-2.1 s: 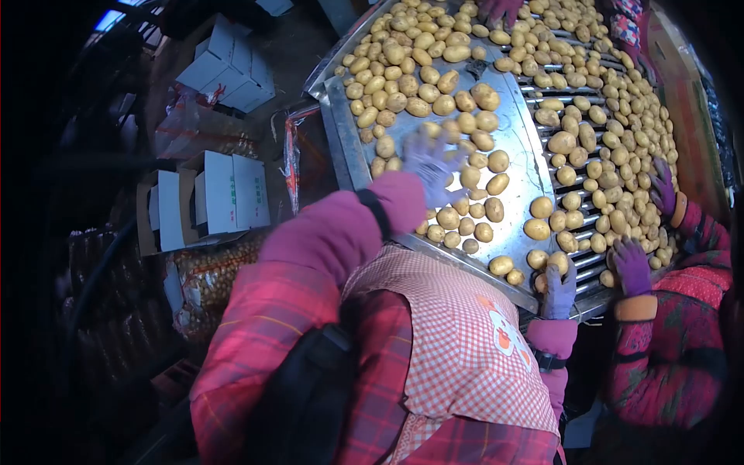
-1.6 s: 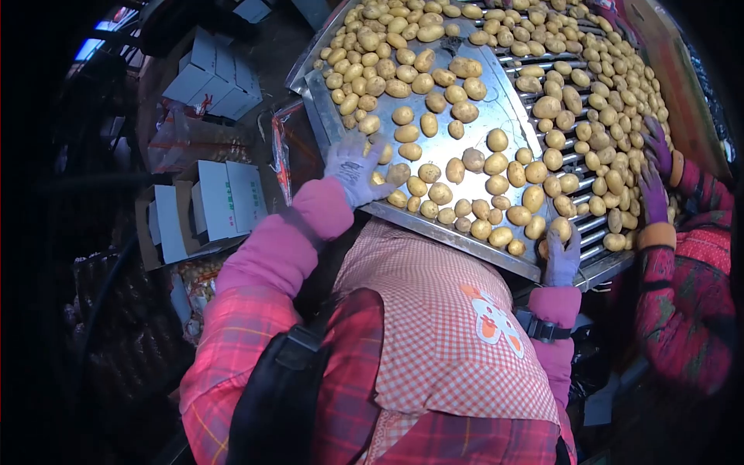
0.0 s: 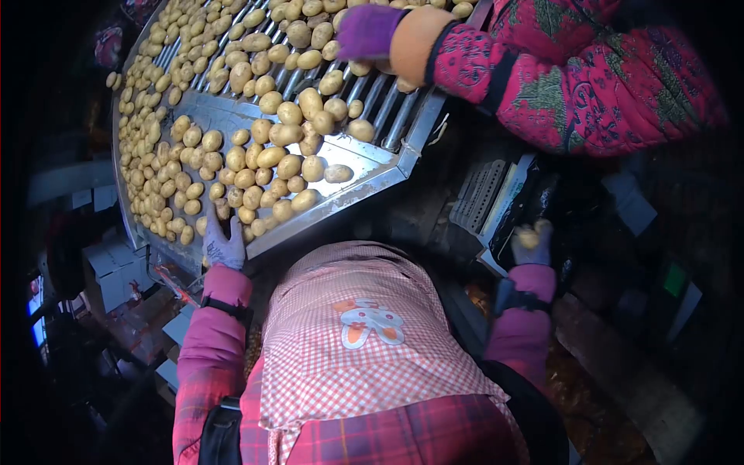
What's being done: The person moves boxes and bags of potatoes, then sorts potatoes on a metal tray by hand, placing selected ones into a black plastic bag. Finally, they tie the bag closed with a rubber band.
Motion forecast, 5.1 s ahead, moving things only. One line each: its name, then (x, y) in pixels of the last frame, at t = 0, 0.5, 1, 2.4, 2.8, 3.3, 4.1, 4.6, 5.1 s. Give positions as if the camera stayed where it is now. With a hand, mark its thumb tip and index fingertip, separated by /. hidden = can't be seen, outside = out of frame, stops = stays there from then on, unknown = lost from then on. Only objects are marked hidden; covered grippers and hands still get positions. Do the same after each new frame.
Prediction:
pair of small potatoes: hidden hidden hidden hidden hidden hidden (239, 202) (252, 198) (263, 195)
left hand: (234, 220)/(211, 202) (230, 227)/(208, 212) (158, 196)/(143, 194) (160, 167)/(151, 148) (155, 118)/(148, 114) (174, 130)/(172, 122) (193, 219)/(179, 183) (190, 152)/(177, 134) (176, 235)/(162, 218)
right hand: (517, 235)/(536, 221) (463, 179)/(468, 167) (309, 161)/(321, 144) (311, 160)/(327, 159) (317, 159)/(329, 159) (315, 159)/(326, 158) (229, 179)/(230, 172) unknown

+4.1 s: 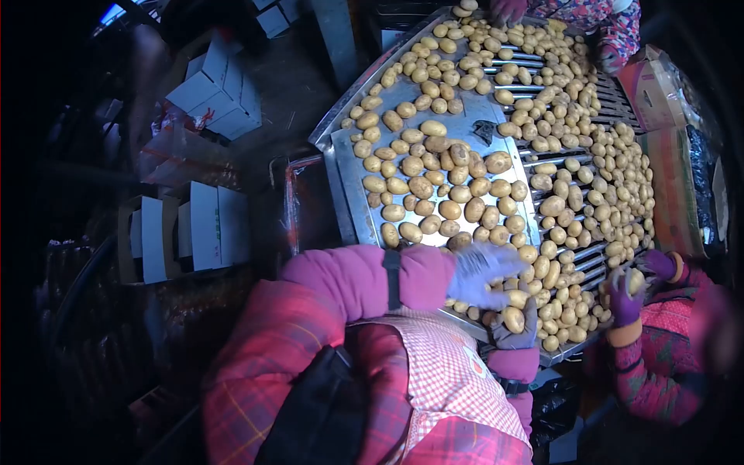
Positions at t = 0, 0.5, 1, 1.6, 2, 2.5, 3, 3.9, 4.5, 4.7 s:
pair of small potatoes: (515, 312) (515, 313) (516, 314) (512, 315) (480, 333) (532, 424) hidden hidden hidden hidden
oblong yellow potato: hidden hidden (422, 187) (446, 176) (492, 313) (539, 413) hidden hidden hidden hidden
large blemished potato: (498, 163) (498, 163) (498, 163) (498, 163) (498, 163) (498, 163) (498, 163) (498, 163) (489, 135) (450, 158)
left hand: (502, 294)/(521, 260) (504, 212)/(510, 183) (415, 230)/(420, 200) (444, 164)/(448, 170) (480, 294)/(487, 283) (463, 341)/(482, 319) (465, 339)/(483, 316) (502, 174)/(500, 159) (506, 142)/(501, 129) (464, 168)/(468, 150)

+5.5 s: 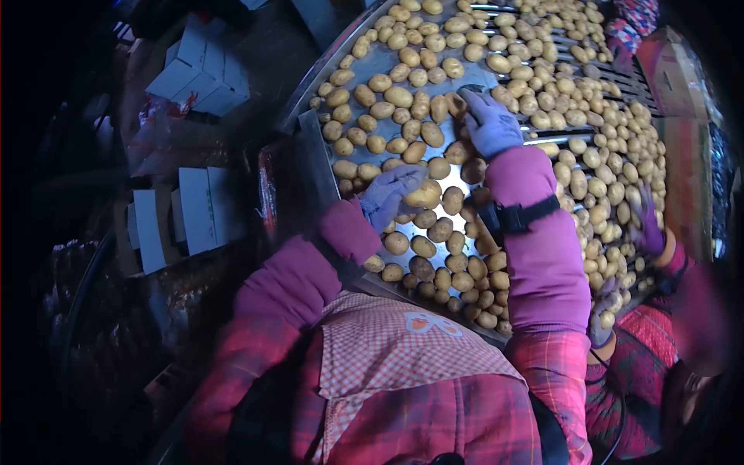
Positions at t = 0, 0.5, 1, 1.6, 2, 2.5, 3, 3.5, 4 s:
large blemished potato: (423, 194) (428, 200) (437, 234) (433, 235) (435, 235) (442, 230) (484, 294) (534, 368) (532, 392)
long brownish potato: (457, 106) (456, 138) (424, 218) (421, 217) (424, 220) (426, 216) (475, 269) (544, 364) (545, 390)
pair of oval potatoes: hidden hidden hidden (576, 178) (510, 181) (510, 259) (497, 322) (531, 393) (523, 415)
left hand: (417, 181)/(427, 176) (401, 159)/(431, 168) (431, 197)/(451, 213) (430, 204)/(447, 209) (438, 232)/(451, 211) (437, 214)/(446, 223) (480, 299)/(496, 282) (552, 355)/(554, 364) (560, 383)/(554, 386)
right hand: (466, 116)/(464, 96) (443, 148)/(450, 116) (539, 203)/(554, 185) (563, 176)/(579, 162) (499, 185)/(519, 163) (554, 263)/(515, 228) (532, 328)/(509, 297) (553, 402)/(543, 374) (520, 407)/(531, 418)

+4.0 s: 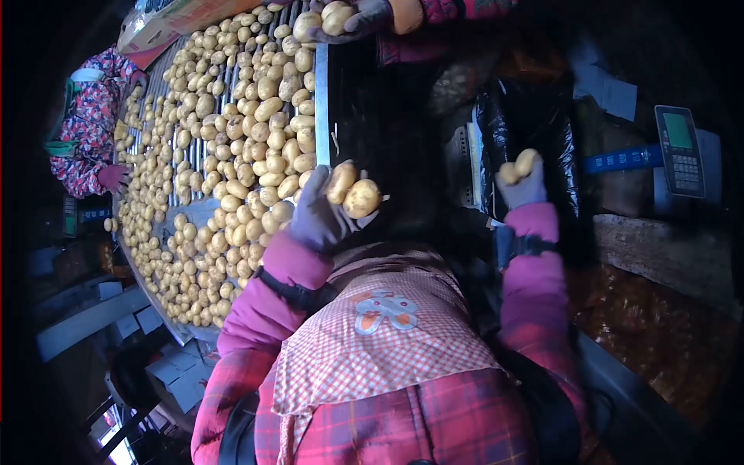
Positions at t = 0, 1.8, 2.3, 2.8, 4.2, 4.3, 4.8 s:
large blemished potato: (362, 198) (499, 148) hidden hidden hidden hidden hidden
long brownish potato: (341, 183) (502, 131) (535, 58) (540, 64) hidden hidden hidden
left hand: (315, 166)/(352, 160) (322, 216)/(308, 186) (326, 215)/(309, 184) (325, 216)/(307, 186) (216, 298)/(204, 278) (234, 315)/(218, 297) (219, 326)/(201, 323)
right hand: (500, 173)/(528, 154) (505, 130)/(502, 128) (523, 64)/(542, 44) (540, 76)/(547, 71) (273, 186)/(276, 176) (274, 185)/(278, 176) (233, 262)/(221, 239)

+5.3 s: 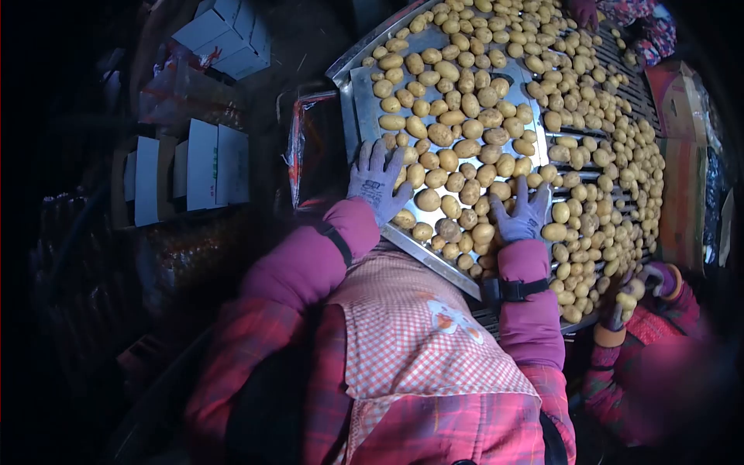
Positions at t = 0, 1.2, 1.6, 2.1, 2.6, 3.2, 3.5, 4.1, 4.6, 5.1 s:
small oval potato: hidden hidden hidden hidden hidden hidden hidden (563, 233) (526, 255) (527, 253)
left hand: (408, 184)/(401, 145) (407, 181)/(402, 146) (407, 182)/(402, 147) (409, 193)/(409, 156) (410, 195)/(412, 160) (408, 193)/(407, 158) (407, 193)/(404, 158) (407, 194)/(407, 161) (443, 91)/(442, 60) (476, 197)/(493, 171)
right hand: (494, 200)/(521, 176) (520, 115)/(510, 94) (527, 127)/(524, 114) (519, 247)/(521, 238) (504, 233)/(505, 234) (506, 126)/(509, 105) (488, 125)/(506, 114) (575, 222)/(574, 209) (507, 263)/(521, 260) (505, 260)/(516, 259)

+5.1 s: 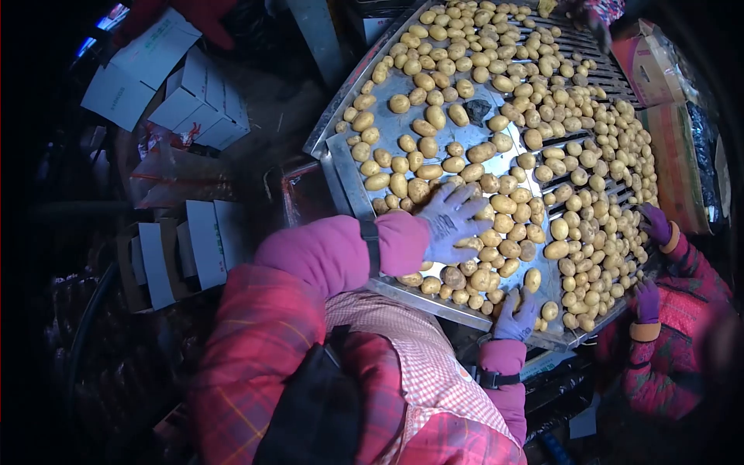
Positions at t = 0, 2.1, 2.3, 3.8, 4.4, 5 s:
metal gate bar: (352, 186) hidden hidden (358, 209) (317, 204) (319, 188)
small oval potato: (532, 280) (542, 395) (553, 418) hidden hidden hidden
left hand: (472, 245)/(484, 214) (480, 318)/(494, 297) (481, 319)/(496, 299) (377, 216)/(347, 190) (321, 231)/(304, 191) (315, 220)/(303, 182)
right hand: (513, 293)/(524, 288) (548, 395)/(550, 390) (553, 410)/(553, 413) (506, 302)/(531, 286) (396, 266)/(416, 222) (394, 229)/(396, 187)

